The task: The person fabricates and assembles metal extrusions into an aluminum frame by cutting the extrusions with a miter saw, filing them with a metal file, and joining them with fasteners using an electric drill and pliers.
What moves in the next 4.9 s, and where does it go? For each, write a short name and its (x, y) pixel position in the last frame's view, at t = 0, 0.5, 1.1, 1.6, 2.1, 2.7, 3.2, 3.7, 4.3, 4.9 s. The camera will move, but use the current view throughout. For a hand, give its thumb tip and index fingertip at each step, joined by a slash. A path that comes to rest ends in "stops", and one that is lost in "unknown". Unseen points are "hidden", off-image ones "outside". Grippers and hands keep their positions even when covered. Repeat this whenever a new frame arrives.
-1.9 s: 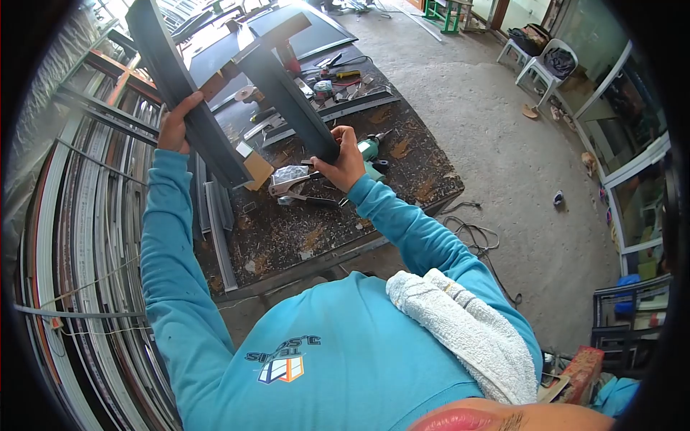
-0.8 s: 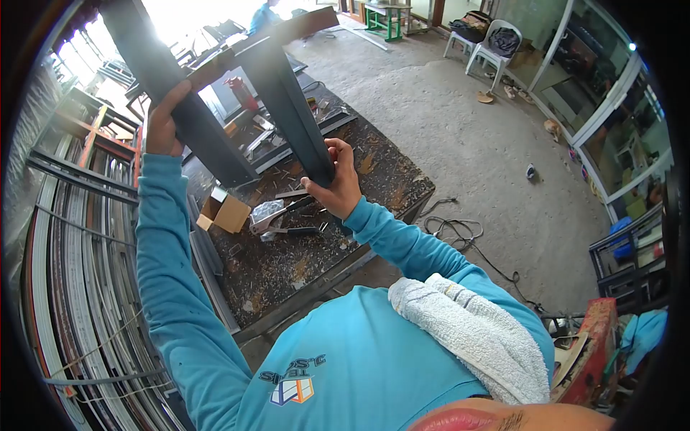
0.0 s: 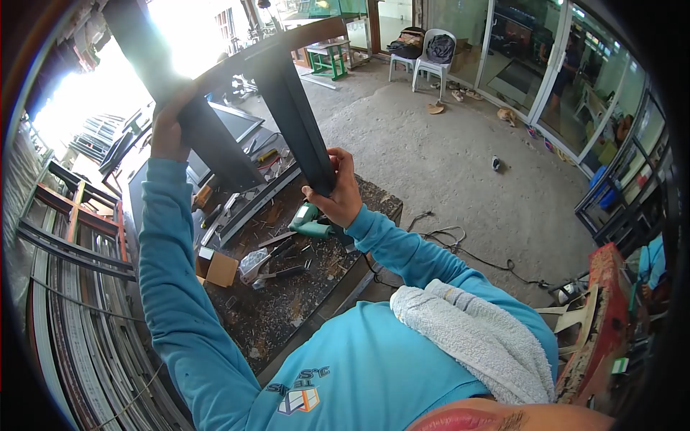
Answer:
dark aluminum extrusion: (181, 99) (178, 96) (209, 124) (221, 188) (241, 350) (221, 360) (200, 356) (173, 321) (176, 322) (161, 327)
dark aluminum extrusion: (296, 119) (298, 115) (318, 138) (313, 179) (281, 303) (261, 337) (277, 299) (258, 286) (274, 284) (258, 299)
thin brown wooden strip: (270, 48) (272, 44) (289, 76) (274, 139) (237, 311) (215, 339) (241, 295) stops
left hand: (187, 93)/(191, 85) (189, 91)/(193, 83) (218, 116)/(224, 113) (228, 178)/(229, 176) (253, 347)/(249, 346) (240, 370)/(233, 370) (215, 357)/(210, 357) (192, 309)/(184, 314) (200, 306)/(190, 319) (183, 322)/(172, 324)
right hand: (308, 191)/(328, 153) (311, 192)/(332, 153) (337, 205)/(354, 172) (341, 231)/(347, 199) (326, 297)/(302, 285) (294, 322)/(275, 315) (298, 281)/(279, 276) (254, 293)/(238, 287) (270, 306)/(252, 298) (226, 300)/(198, 279)

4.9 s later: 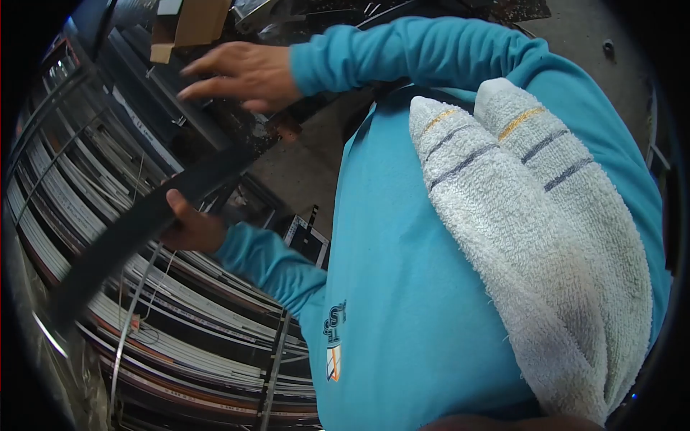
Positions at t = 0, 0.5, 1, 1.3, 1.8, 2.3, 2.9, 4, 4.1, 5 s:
dark aluminum extrusion: (146, 221) (181, 249) (165, 188) (175, 177) (177, 160) (185, 126) (181, 106) (233, 235) (235, 236) (143, 105)
dark aluminum extrusion: (313, 106) hidden hidden hidden hidden hidden (348, 35) (382, 65) (384, 69) (375, 60)
left hand: (173, 189)/(156, 190) (140, 250)/(149, 221) (254, 122)/(236, 118) (260, 123)/(241, 114) (271, 113)/(256, 105) (296, 86)/(282, 76) (308, 80)/(292, 73) (289, 129)/(265, 114) (289, 131)/(265, 116) (214, 137)/(193, 136)
right hand: (241, 103)/(180, 98) (178, 197)/(142, 223) (208, 167)/(166, 165) (211, 161)/(176, 155) (215, 143)/(183, 135) (236, 105)/(191, 96) (351, 37)/(325, 18) (345, 99)/(316, 78) (346, 102)/(317, 81) (336, 91)/(306, 72)

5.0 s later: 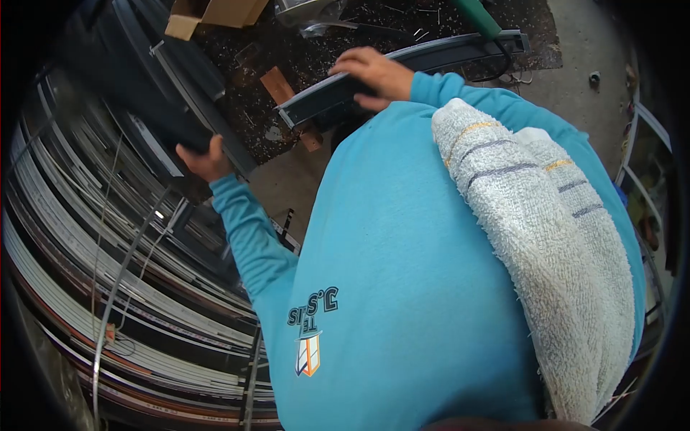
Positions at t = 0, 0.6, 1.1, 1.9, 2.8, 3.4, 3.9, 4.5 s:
dark aluminum extrusion: (135, 92) (224, 141) stops
dark aluminum extrusion: (404, 70) (363, 83) (357, 81) (355, 74) (332, 81) (327, 75) stops
green electric drill: (474, 13) outside (460, 51) (289, 163) (278, 167) (284, 144) stops
left hand: (215, 133)/(190, 131) (268, 126)/(231, 120) (303, 117)/(274, 106) (302, 115)/(279, 103) (294, 123)/(277, 106) stops
right hand: (360, 96)/(333, 72) outside (470, 106)/(458, 48) (333, 183)/(289, 131) (315, 176)/(278, 133) (322, 161)/(278, 114) (317, 164)/(271, 116) (307, 172)/(267, 121)

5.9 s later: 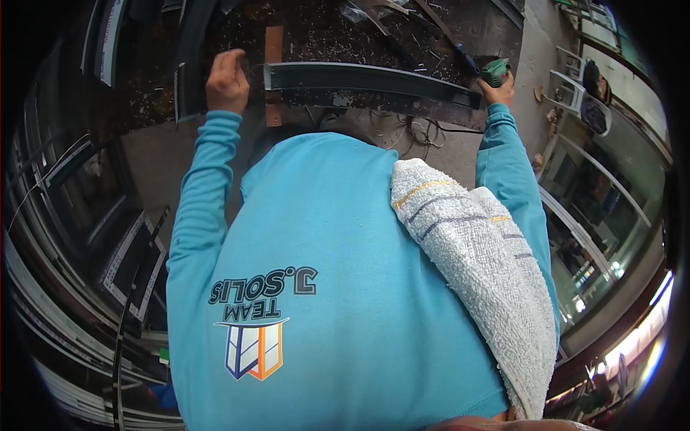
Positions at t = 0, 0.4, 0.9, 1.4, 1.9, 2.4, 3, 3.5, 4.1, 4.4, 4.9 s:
dark aluminum extrusion: (375, 80) (397, 93) (442, 89) (530, 247) (508, 292) (524, 296) (533, 297) (513, 309) (475, 328) (458, 336) (438, 347)
thin brown wooden strip: (273, 73) (287, 71) (256, 42) hidden hidden hidden hidden hidden hidden hidden hidden
left hand: (236, 63)/(241, 51) (280, 106)/(261, 97) (248, 67)/(219, 63) (486, 232)/(500, 216) (499, 283)/(504, 282) (515, 285)/(517, 284) (525, 292)/(525, 293) (507, 306)/(506, 306) (472, 327)/(471, 327) (456, 335)/(454, 335) (436, 346)/(434, 345)
right hand: (479, 78)/(511, 73) (397, 96)/(394, 66) (429, 121)/(452, 80) (493, 237)/(506, 238) (495, 291)/(501, 292) (528, 296)/(530, 297) (536, 300)/(536, 306) (514, 312)/(514, 318) (474, 334)/(472, 339) (457, 342)/(454, 347) (438, 353)/(436, 357)

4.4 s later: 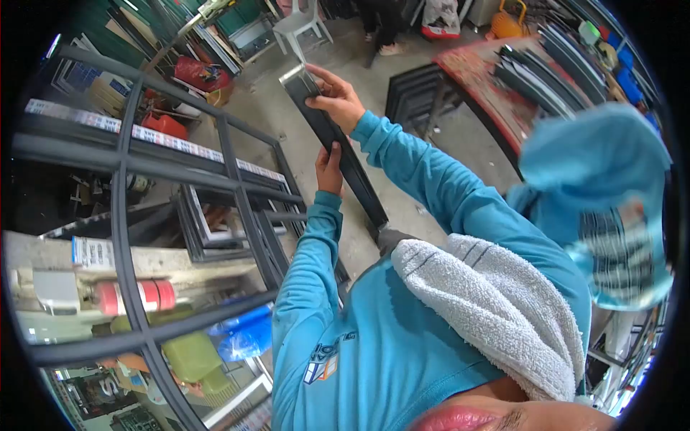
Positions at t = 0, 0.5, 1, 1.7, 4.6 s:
dark aluminum extrusion: (336, 145) (263, 47) (236, 11) (190, 22) (187, 18)
left hand: (334, 142)/(339, 135) (261, 50)/(270, 50) (238, 18)/(242, 19) (187, 27)/(186, 29) (180, 20)/(182, 23)
right hand: (307, 101)/(304, 64) (245, 28)/(245, 13) outside (194, 10)/(198, 8) outside

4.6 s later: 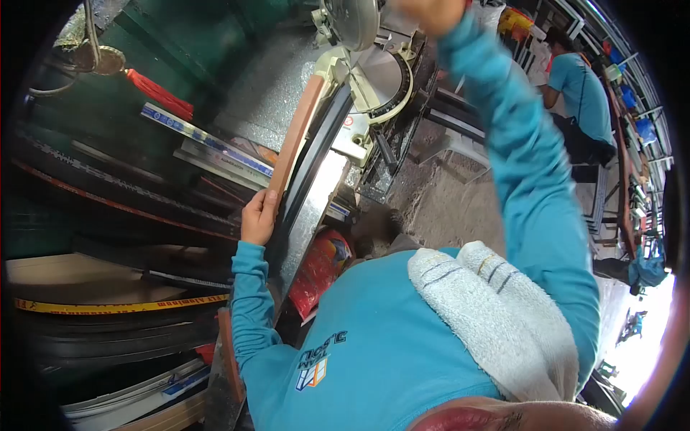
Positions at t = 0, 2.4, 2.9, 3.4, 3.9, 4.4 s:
dark aluminum extrusion: (305, 172) hidden (332, 121) stops
long brown wooden block: (293, 140) hidden (326, 105) stops
miter saw head with teal handle: (354, 19) hidden (375, 35) stops

